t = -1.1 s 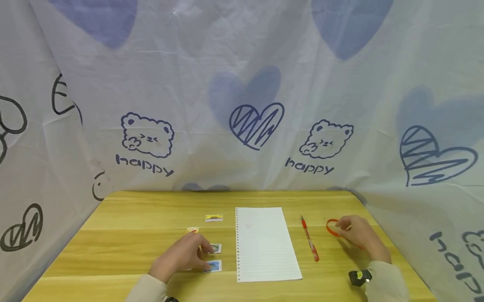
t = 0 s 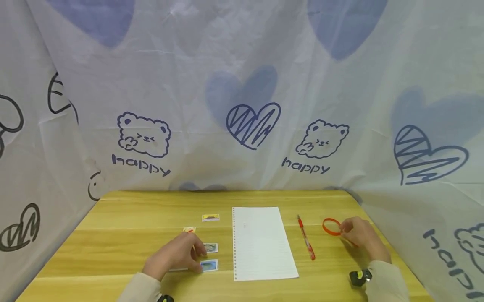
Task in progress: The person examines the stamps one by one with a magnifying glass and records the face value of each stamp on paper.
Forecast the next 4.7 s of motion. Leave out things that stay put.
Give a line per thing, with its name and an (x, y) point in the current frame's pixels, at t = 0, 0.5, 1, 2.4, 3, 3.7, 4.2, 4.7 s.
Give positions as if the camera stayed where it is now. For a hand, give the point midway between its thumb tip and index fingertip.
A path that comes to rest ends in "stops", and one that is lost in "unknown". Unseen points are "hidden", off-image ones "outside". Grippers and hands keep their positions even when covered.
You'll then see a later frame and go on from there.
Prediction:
orange magnifying glass: (340, 232) (341, 233) (341, 233) (302, 225) (275, 230) (258, 238) (248, 244) (240, 249)
right hand: (334, 228) (336, 230) (339, 233) (302, 224) (279, 229) (263, 236) (253, 241) (247, 245)

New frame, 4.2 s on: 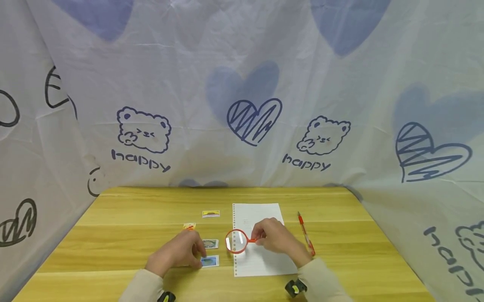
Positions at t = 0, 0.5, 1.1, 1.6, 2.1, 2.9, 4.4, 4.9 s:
orange magnifying glass: (248, 241) (241, 245) (234, 250) (233, 254) (232, 256) (230, 257) (252, 236) (271, 228)
right hand: (253, 237) (247, 242) (241, 246) (239, 249) (237, 251) (237, 252) (256, 233) (275, 226)

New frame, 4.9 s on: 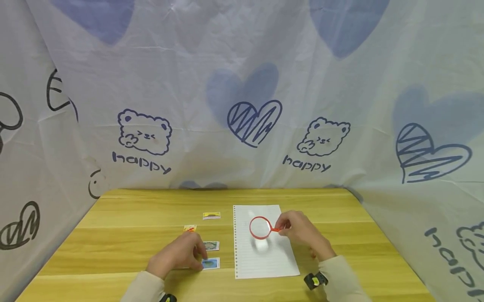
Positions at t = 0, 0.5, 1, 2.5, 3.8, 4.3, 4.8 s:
orange magnifying glass: (271, 229) (291, 222) (306, 219) (327, 222) (334, 231) stops
right hand: (275, 227) (293, 221) (307, 219) (328, 222) (334, 230) stops

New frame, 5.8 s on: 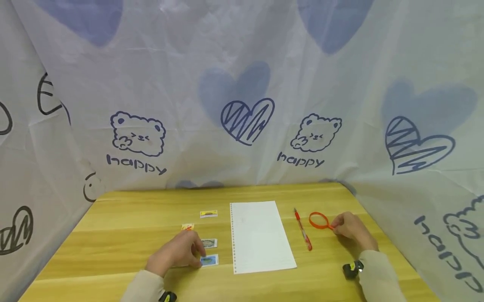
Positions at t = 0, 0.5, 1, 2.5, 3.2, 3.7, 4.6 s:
red pen: (303, 230) (303, 230) (303, 230) (300, 232) (288, 212) (279, 198) (269, 200)
left hand: (204, 256) (203, 256) (206, 253) (232, 230) stops
right hand: (328, 225) (321, 215) (308, 217) (294, 218) (283, 211) (270, 205) (256, 206)

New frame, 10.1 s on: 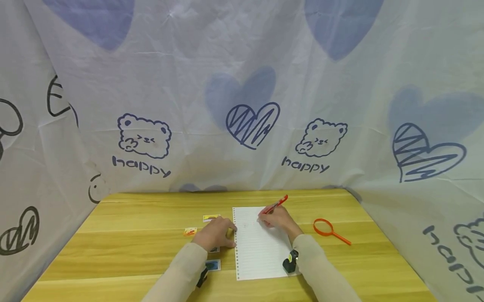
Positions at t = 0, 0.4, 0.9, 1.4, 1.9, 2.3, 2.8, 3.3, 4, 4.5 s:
red pen: (273, 208) (273, 207) (275, 207) (273, 205) (284, 208) (292, 221) (298, 231) (300, 235) stops
right hand: (257, 213) (257, 213) (258, 212) (257, 211) (270, 211) (282, 212) (289, 217) (294, 221) stops

